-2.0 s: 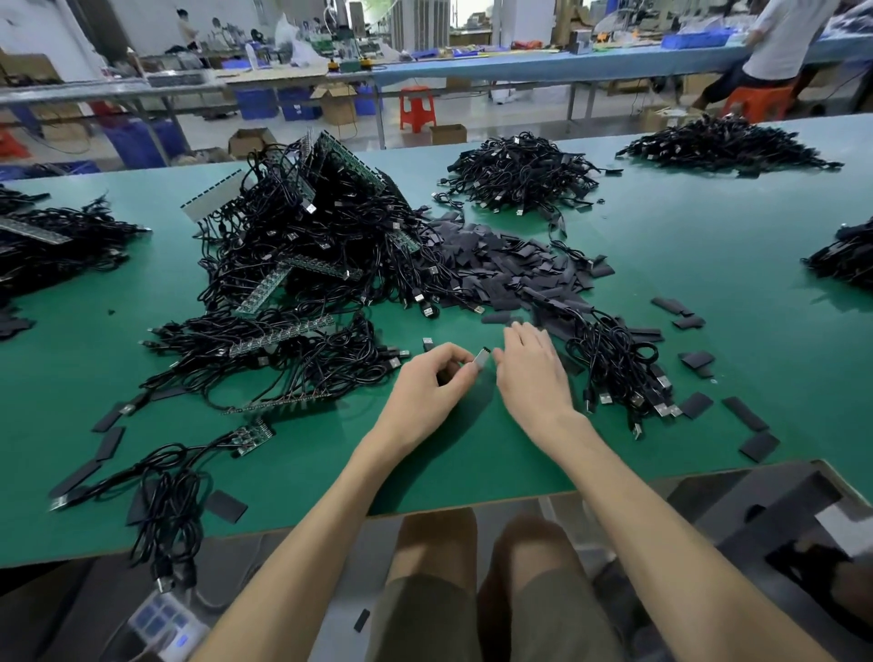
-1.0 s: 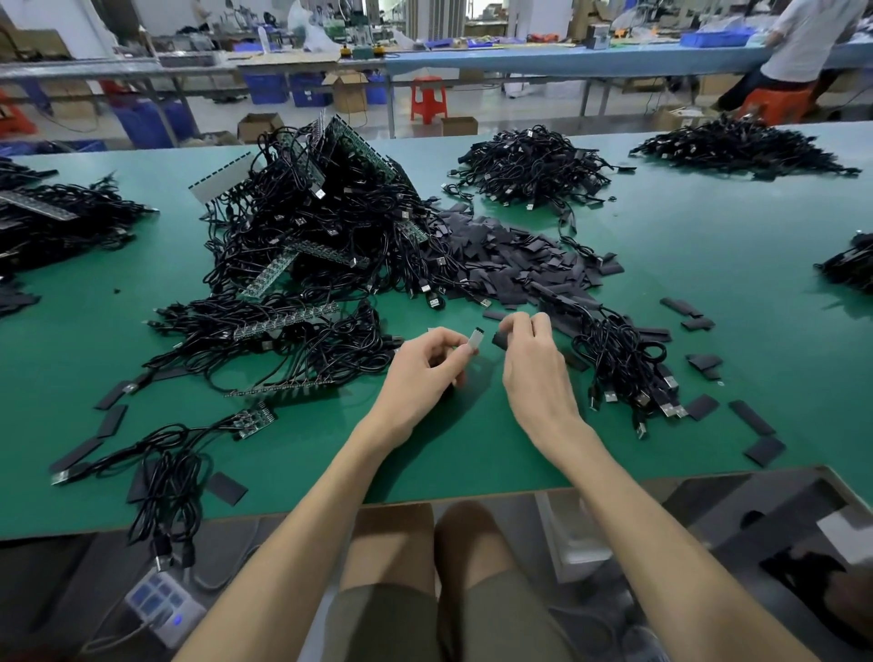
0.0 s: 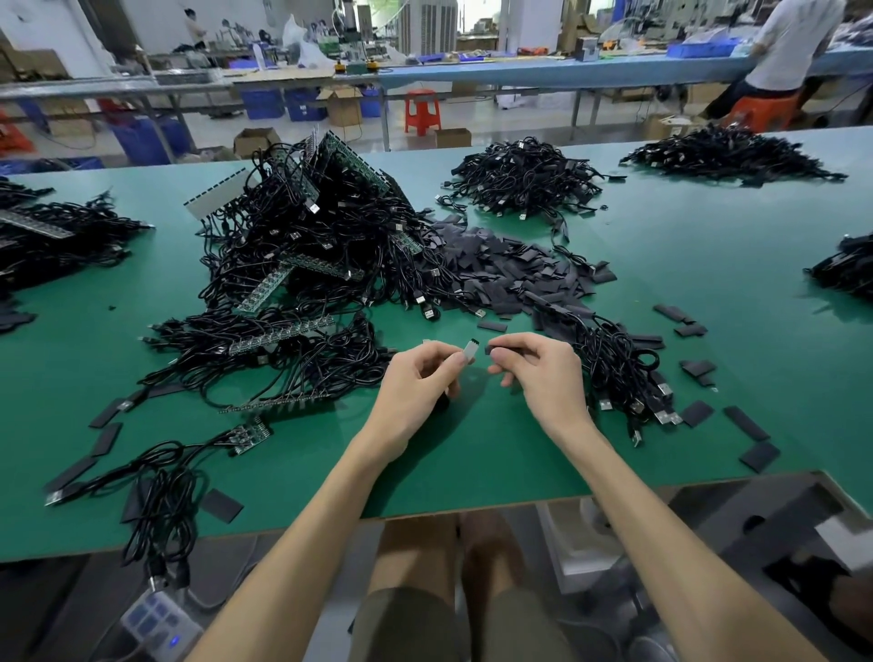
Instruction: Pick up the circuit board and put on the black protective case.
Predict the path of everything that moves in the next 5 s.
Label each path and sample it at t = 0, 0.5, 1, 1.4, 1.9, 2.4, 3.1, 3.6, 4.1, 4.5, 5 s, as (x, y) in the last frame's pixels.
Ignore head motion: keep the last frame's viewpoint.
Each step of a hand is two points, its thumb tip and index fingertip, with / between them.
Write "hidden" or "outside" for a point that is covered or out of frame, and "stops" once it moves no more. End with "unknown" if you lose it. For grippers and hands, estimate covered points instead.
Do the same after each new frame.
black USB cable with small circuit board: (471, 351) (463, 359) (461, 366) (451, 369) (446, 368) (451, 374) (456, 367) (458, 365) (468, 358) (469, 357) (465, 365)
flat black protective sleeve: (496, 351) (490, 353) (487, 361) (475, 366) (471, 367) (468, 372) (472, 368) (472, 365) (486, 347) (490, 353) (483, 365)
left hand: (465, 353)/(471, 364) (450, 350)/(457, 374) (450, 351)/(452, 376) (432, 356)/(437, 378) (429, 353)/(431, 376) (445, 357)/(449, 381) (454, 366)/(454, 357) (455, 366)/(454, 359) (462, 373)/(458, 361) (466, 366)/(459, 357) (458, 366)/(458, 371)
right hand: (496, 354)/(491, 347) (490, 362)/(483, 350) (489, 367)/(475, 358) (478, 371)/(464, 365) (465, 374)/(461, 360) (463, 375)/(462, 360) (468, 370)/(476, 366) (468, 370)/(472, 359) (481, 355)/(477, 357) (486, 359)/(484, 347) (475, 378)/(473, 361)

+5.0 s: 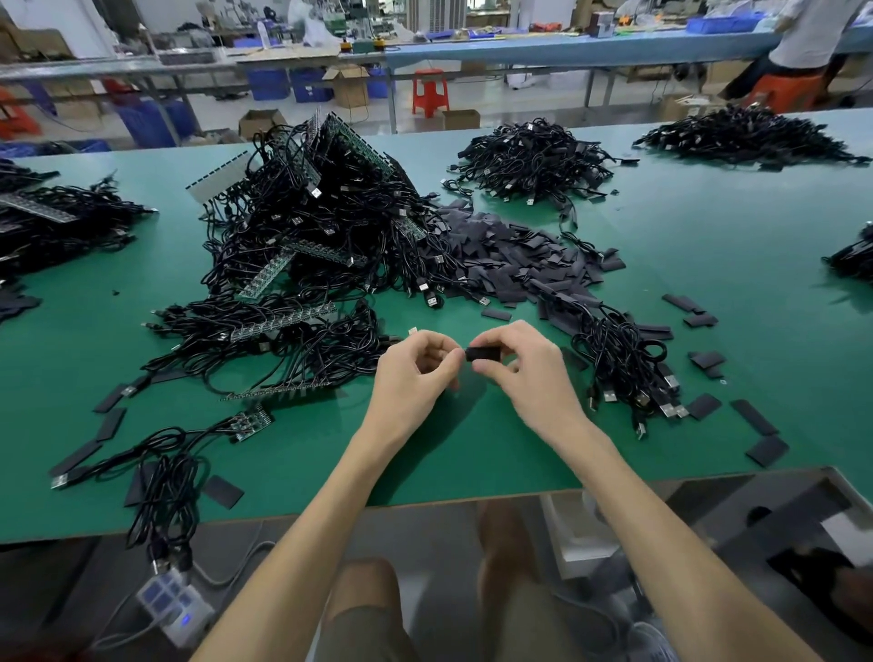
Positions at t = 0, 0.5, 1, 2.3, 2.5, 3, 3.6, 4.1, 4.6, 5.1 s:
black USB cable with small circuit board: (465, 354) (464, 354) (466, 356) (458, 358) (458, 359) (459, 358) (458, 358) (445, 350) stops
flat black protective sleeve: (483, 354) (473, 352) (473, 356) (467, 358) (469, 359) (470, 358) (468, 359) (466, 348) stops
left hand: (458, 354)/(457, 359) (457, 349)/(457, 359) (462, 353)/(462, 360) (449, 358)/(454, 358) (450, 358)/(456, 359) (454, 359)/(457, 356) (455, 361)/(459, 356) (440, 351)/(438, 348) stops

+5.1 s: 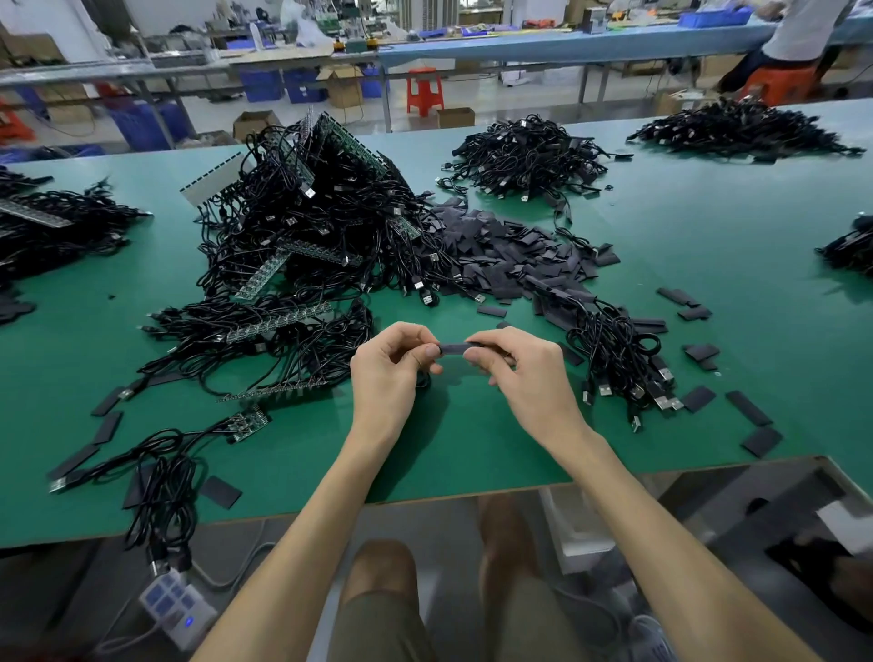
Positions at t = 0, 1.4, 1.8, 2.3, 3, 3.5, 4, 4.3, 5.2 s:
black USB cable with small circuit board: (439, 351) (436, 353) (467, 337) (487, 332) hidden hidden hidden hidden hidden
flat black protective sleeve: (457, 348) (449, 352) (505, 325) (531, 307) hidden hidden hidden hidden hidden
circuit board strip with attached black cables: (282, 385) (282, 385) (282, 385) (282, 385) (282, 385) (290, 383) (447, 353) (446, 351) (438, 347)
left hand: (431, 352)/(433, 349) (417, 359)/(430, 353) (462, 359)/(460, 342) (481, 333)/(482, 333) (479, 299)/(488, 290) (372, 353)/(325, 343) (460, 377)/(453, 346) (430, 357)/(439, 353) (451, 358)/(437, 361)
right hand: (470, 351)/(468, 343) (465, 348)/(464, 350) (520, 306)/(508, 340) (551, 303)/(513, 327) (497, 331)/(488, 342) (497, 332)/(489, 342) (489, 349)/(479, 341) (473, 365)/(472, 348) (465, 364)/(477, 371)

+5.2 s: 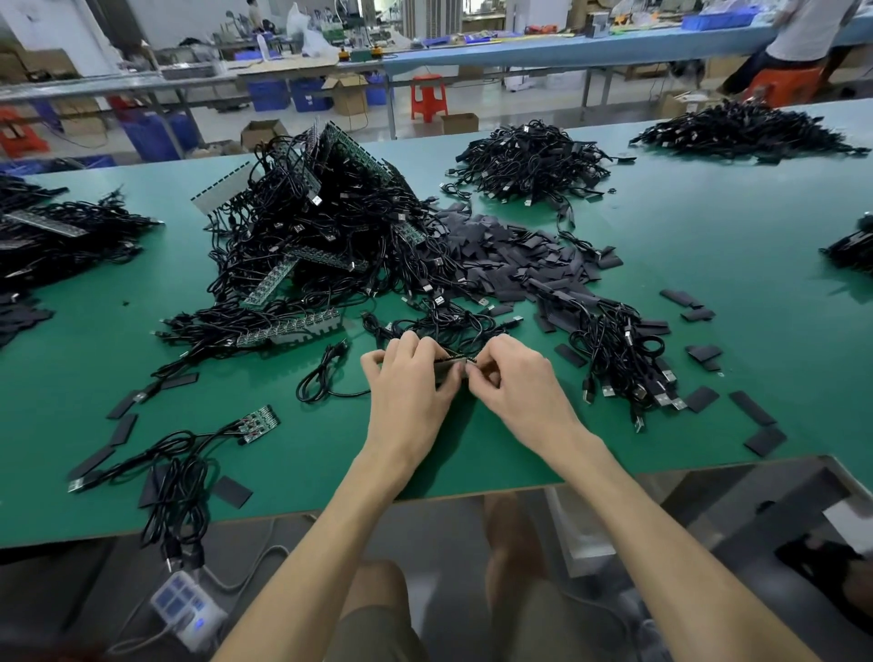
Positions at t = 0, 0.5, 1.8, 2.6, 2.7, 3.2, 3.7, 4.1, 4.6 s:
circuit board strip with attached black cables: (442, 349) (419, 347) (387, 366) (351, 362) stops
black USB cable with small circuit board: (468, 362) (488, 350) (539, 411) (503, 434) (499, 434) (485, 430) stops
flat black protective sleeve: hidden hidden hidden hidden hidden hidden (516, 339) (522, 349) (494, 359)
left hand: (455, 361)/(441, 363) (431, 349)/(407, 353) (372, 393)/(383, 343) (471, 368)/(467, 356) (472, 371)/(468, 363) (460, 367)/(458, 374) (460, 367)/(457, 373) (459, 366)/(458, 372) (449, 366)/(454, 361)
right hand: (469, 366)/(480, 373) (537, 317)/(530, 325) (609, 313)/(595, 319) (476, 359)/(477, 357) (478, 363)/(475, 358) (505, 349)/(540, 319) (500, 346)/(537, 315) (501, 354)/(526, 341) (489, 365)/(479, 352)

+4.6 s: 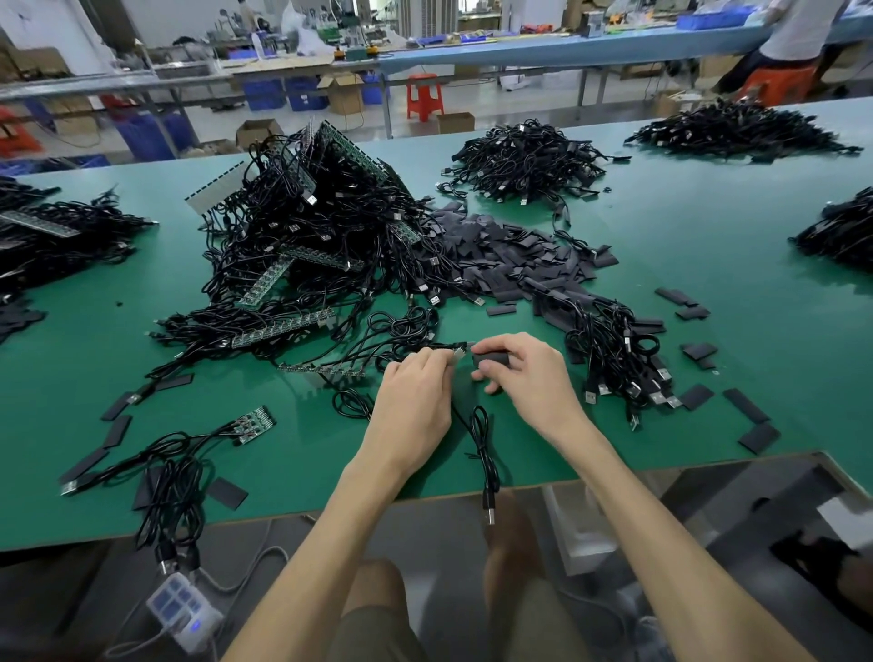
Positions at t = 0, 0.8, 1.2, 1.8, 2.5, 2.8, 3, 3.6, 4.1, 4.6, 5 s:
black USB cable with small circuit board: (480, 429) (466, 433) (443, 437) (443, 441) (447, 443) (446, 440) (448, 440) (446, 444) (443, 444) (444, 441) (439, 438)
flat black protective sleeve: (491, 359) (486, 358) (478, 364) (470, 371) (465, 375) (469, 365) (479, 361) (483, 355) (472, 360) stops
left hand: (446, 367)/(451, 361) (428, 378)/(451, 372) (412, 394)/(441, 385) (412, 397)/(440, 388) (428, 386)/(448, 383) (455, 367)/(450, 368) (462, 376)/(457, 369) (466, 379)/(467, 377) (452, 372)/(449, 372) (453, 369)/(451, 366) (458, 371)/(456, 362)
right hand: (486, 365)/(476, 352) (484, 362)/(473, 355) (479, 369)/(463, 362) (466, 377)/(467, 363) (466, 381)/(465, 365) (474, 372)/(471, 357) (475, 365)/(469, 349) (480, 347)/(473, 361) (475, 349)/(466, 366) (472, 352)/(468, 368) (468, 356)/(464, 369)

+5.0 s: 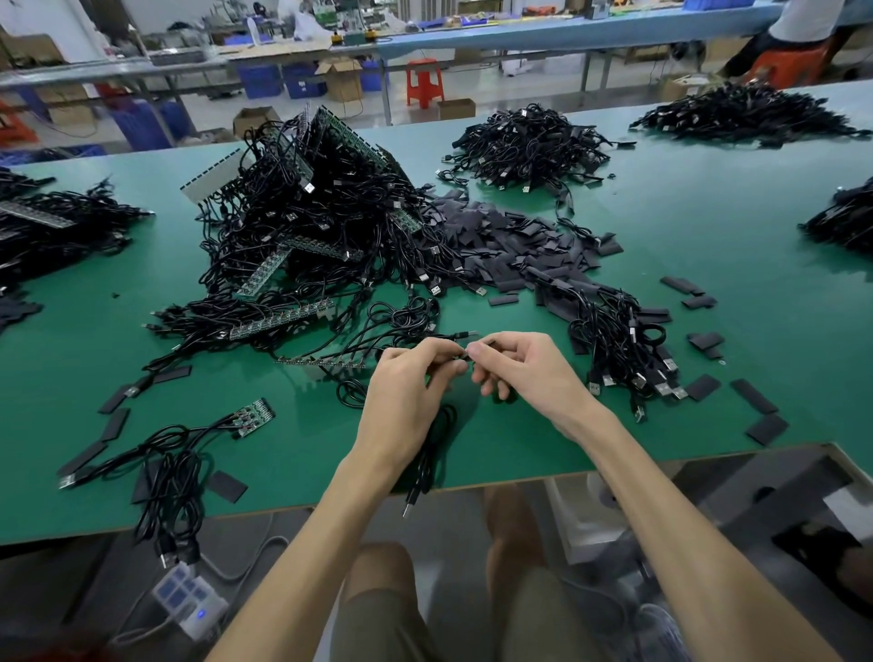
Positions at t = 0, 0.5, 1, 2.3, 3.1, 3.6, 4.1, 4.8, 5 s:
black USB cable with small circuit board: (441, 430) (446, 435) (439, 429) (433, 428) (437, 429) (437, 427) (440, 430) (440, 430) (466, 411)
flat black protective sleeve: (473, 354) (483, 350) (480, 351) (469, 358) (469, 355) (468, 358) (464, 363) (475, 355) (499, 333)
left hand: (460, 362)/(457, 353) (460, 369)/(461, 356) (457, 363)/(456, 355) (461, 369)/(449, 360) (456, 365)/(454, 358) (453, 367)/(450, 359) (464, 368)/(455, 361) (463, 371)/(450, 360) (476, 374)/(467, 364)
right hand: (469, 347)/(466, 360) (471, 346)/(468, 361) (467, 349)/(466, 362) (466, 353)/(464, 365) (484, 341)/(478, 345) (482, 344)/(477, 351) (465, 360)/(469, 356) (467, 358)/(470, 357) (492, 329)/(496, 341)

